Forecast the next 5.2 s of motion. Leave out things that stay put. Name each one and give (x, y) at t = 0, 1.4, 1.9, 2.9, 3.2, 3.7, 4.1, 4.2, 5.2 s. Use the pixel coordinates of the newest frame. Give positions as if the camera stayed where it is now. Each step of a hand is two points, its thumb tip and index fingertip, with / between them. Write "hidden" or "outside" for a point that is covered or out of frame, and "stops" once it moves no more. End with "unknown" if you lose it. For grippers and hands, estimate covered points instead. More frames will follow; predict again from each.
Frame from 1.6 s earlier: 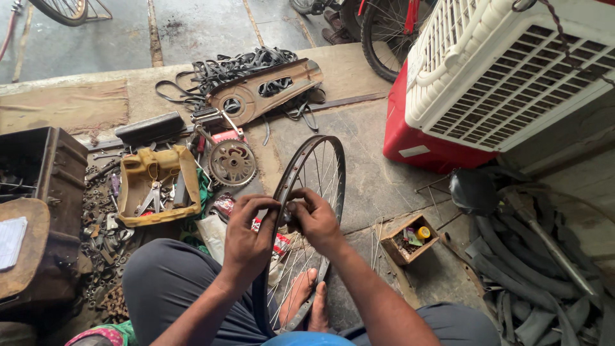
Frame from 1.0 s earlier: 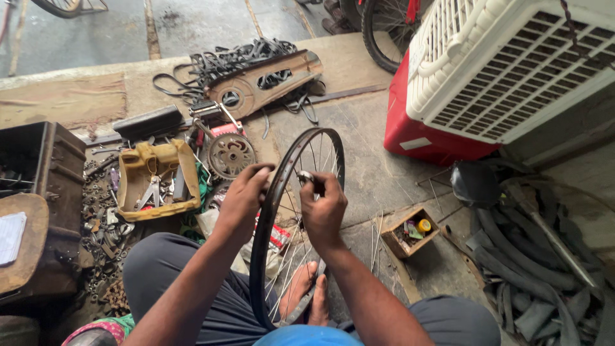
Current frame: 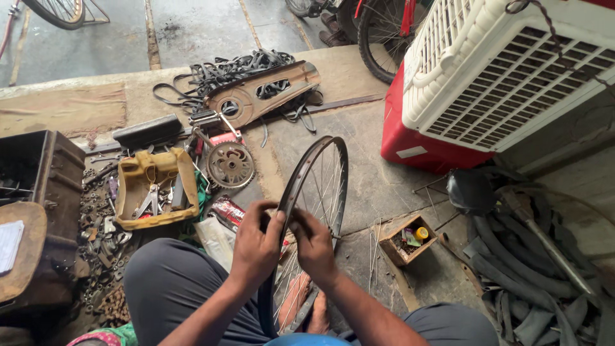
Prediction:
black spoked bicycle wheel: (304, 236) (294, 232) (293, 231) (295, 234) (293, 236) (300, 227) (306, 215) stops
round metal spoke wrench: hidden (271, 226) (274, 224) (281, 219) (278, 219) (274, 227) (310, 263) (316, 266) (370, 287)
left hand: (280, 212)/(278, 208) (256, 213)/(254, 223) (257, 213)/(259, 209) (262, 220)/(264, 211) (255, 220)/(256, 213) (233, 212)/(231, 211) (307, 273)/(309, 275) (309, 268)/(315, 271) (303, 269)/(309, 274)
right hand: (293, 223)/(289, 211) (266, 222)/(263, 217) (263, 230)/(269, 214) (282, 215)/(282, 216) (280, 216)/(274, 218) (277, 224)/(272, 223) (315, 259)/(306, 251) (336, 262)/(331, 266) (372, 263)/(365, 268)

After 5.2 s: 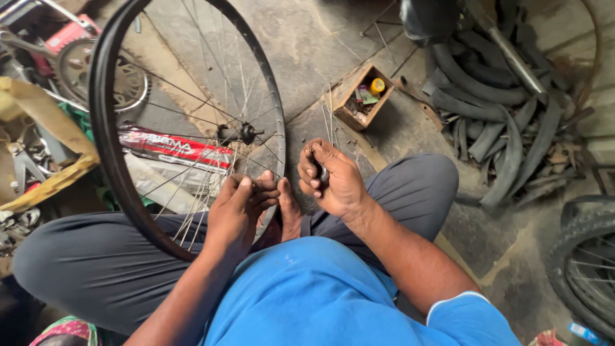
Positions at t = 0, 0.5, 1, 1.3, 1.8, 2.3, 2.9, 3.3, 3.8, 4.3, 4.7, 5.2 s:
black spoked bicycle wheel: (190, 125) (190, 125) (190, 125) (190, 125) (190, 125) (190, 125) (190, 125) (197, 130) (198, 132) (197, 135) (201, 135) (204, 138)
round metal spoke wrench: (322, 174) (335, 163) (346, 141) (363, 87) (377, 30) (364, 74) (358, 95) (356, 102) (265, 108) (171, 123) (146, 118) (143, 123)
left hand: (246, 178)/(255, 181) (252, 186)/(256, 189) (262, 189)/(265, 192) (260, 190)/(263, 193) (257, 192)/(259, 191) (251, 201)/(255, 195) (290, 180)/(292, 162) (151, 171)/(111, 129) (159, 171)/(113, 112) (123, 194)/(95, 162) (156, 168)/(109, 119) (155, 171)/(109, 122)
right hand: (318, 146)/(312, 155) (334, 136)/(326, 143) (316, 135)/(316, 121) (317, 64)/(329, 52) (316, 8)/outside (366, 101)/(368, 91) (362, 118)/(365, 114) (352, 100)/(352, 90) (269, 113)/(269, 104) (169, 140)/(174, 119) (144, 137)/(146, 116) (136, 130)/(139, 111)

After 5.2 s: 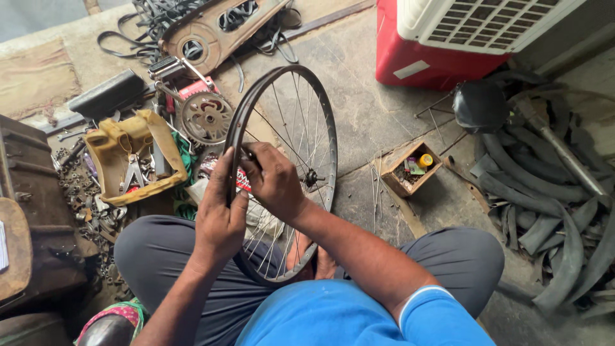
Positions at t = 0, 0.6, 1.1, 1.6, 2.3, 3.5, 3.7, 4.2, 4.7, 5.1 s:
black spoked bicycle wheel: (283, 175) (296, 178) (297, 179) (313, 169) (332, 134) (332, 140) (330, 140) (332, 140) (336, 142) (340, 144)
round metal spoke wrench: (246, 156) (281, 160) (286, 162) (343, 161) hidden hidden hidden hidden hidden hidden
left hand: (243, 192)/(226, 151) (275, 202)/(244, 152) (280, 207)/(250, 162) (300, 200)/(299, 160) (323, 150)/(320, 134) (305, 124)/(305, 149) (305, 132)/(305, 149) (306, 133)/(307, 149) stops
right hand: (241, 159)/(245, 147) (273, 169)/(278, 147) (274, 163)/(291, 157) (349, 165)/(353, 161) (344, 165)/(358, 130) (342, 121)/(348, 121) (342, 123)/(347, 128) (344, 124)/(349, 129) (348, 126)/(348, 128) (348, 131)/(351, 134)

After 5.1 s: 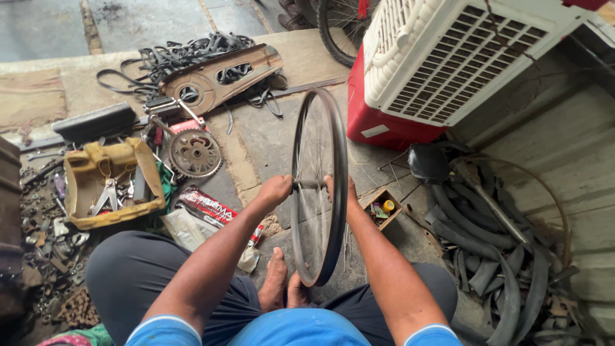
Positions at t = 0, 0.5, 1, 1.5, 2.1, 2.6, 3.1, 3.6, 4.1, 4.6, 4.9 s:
black spoked bicycle wheel: (318, 185) (319, 188) (321, 185) (312, 185) (298, 187) (289, 197) (271, 201) (274, 201) (276, 204) (270, 201) (267, 200)
left hand: (293, 173)/(290, 190) (294, 175)/(290, 189) (310, 161)/(308, 142) (325, 173)/(312, 149) (298, 173)/(300, 149) (274, 194)/(278, 165) (242, 192)/(241, 175) (264, 242)/(250, 208) (255, 219)/(252, 181) (239, 213)/(223, 173) (237, 209)/(228, 183)
right hand: (325, 176)/(327, 179) (324, 178)/(327, 178) (328, 171)/(326, 175) (323, 190)/(314, 198) (278, 255)/(279, 257) (307, 225)/(304, 225) (292, 239)/(291, 237) (302, 220)/(302, 214) (295, 230)/(292, 225) (255, 199)/(264, 186) (245, 200)/(253, 188)

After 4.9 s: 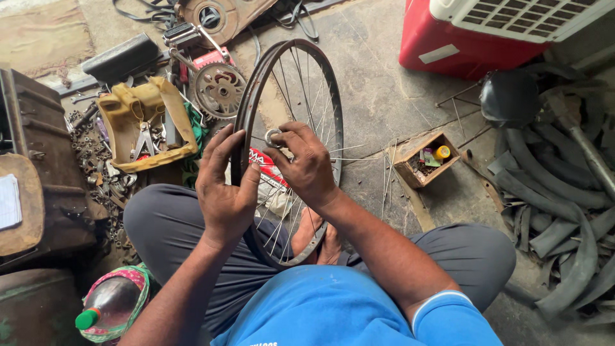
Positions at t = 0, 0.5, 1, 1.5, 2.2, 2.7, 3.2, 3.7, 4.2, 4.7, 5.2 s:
black spoked bicycle wheel: (287, 154) (290, 155) (289, 162) (290, 164) (294, 164) (293, 167) (293, 166) (297, 166) stops
left hand: (253, 165)/(240, 135) (254, 162)/(241, 132) (257, 158)/(245, 131) (246, 150)/(237, 123) (253, 154)/(239, 133) (254, 150)/(244, 129) (256, 150)/(248, 127) (256, 151)/(246, 140) (257, 153)/(246, 127) (257, 152)/(255, 126) (260, 152)/(254, 124)
right hand: (264, 152)/(274, 137) (261, 130)/(252, 124) (250, 136)/(264, 126) (257, 136)/(265, 128) (268, 121)/(267, 138) (254, 143)/(271, 127) (267, 137)/(275, 130) (273, 143)/(276, 121) (267, 151)/(275, 128) (269, 142)/(263, 127) (282, 121)/(268, 133)

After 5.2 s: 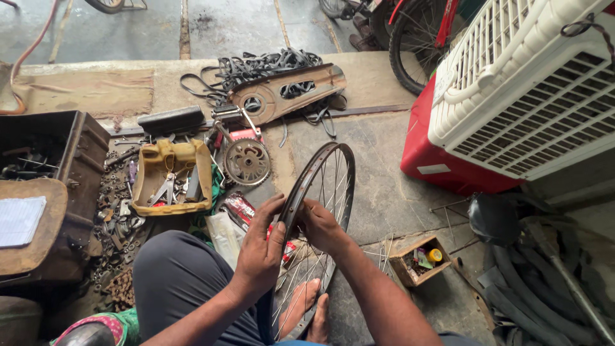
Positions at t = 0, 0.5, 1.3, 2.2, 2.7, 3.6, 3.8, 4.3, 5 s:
round metal spoke wrench: hidden hidden hidden (287, 225) (295, 233) (308, 248) (325, 218) (310, 208) hidden
left hand: (280, 225)/(281, 200) (278, 221)/(282, 206) (277, 220)/(280, 204) (272, 219)/(275, 202) (275, 219)/(279, 207) (295, 257)/(295, 225) (304, 233)/(302, 200) (290, 208)/(297, 195) (288, 208)/(291, 186)
right hand: (301, 202)/(285, 209) (293, 221)/(296, 211) (288, 223)/(279, 222) (277, 236)/(286, 222) (274, 236)/(285, 232) (314, 245)/(316, 239) (330, 220)/(329, 216) (310, 208)/(313, 205) (304, 197)/(292, 196)

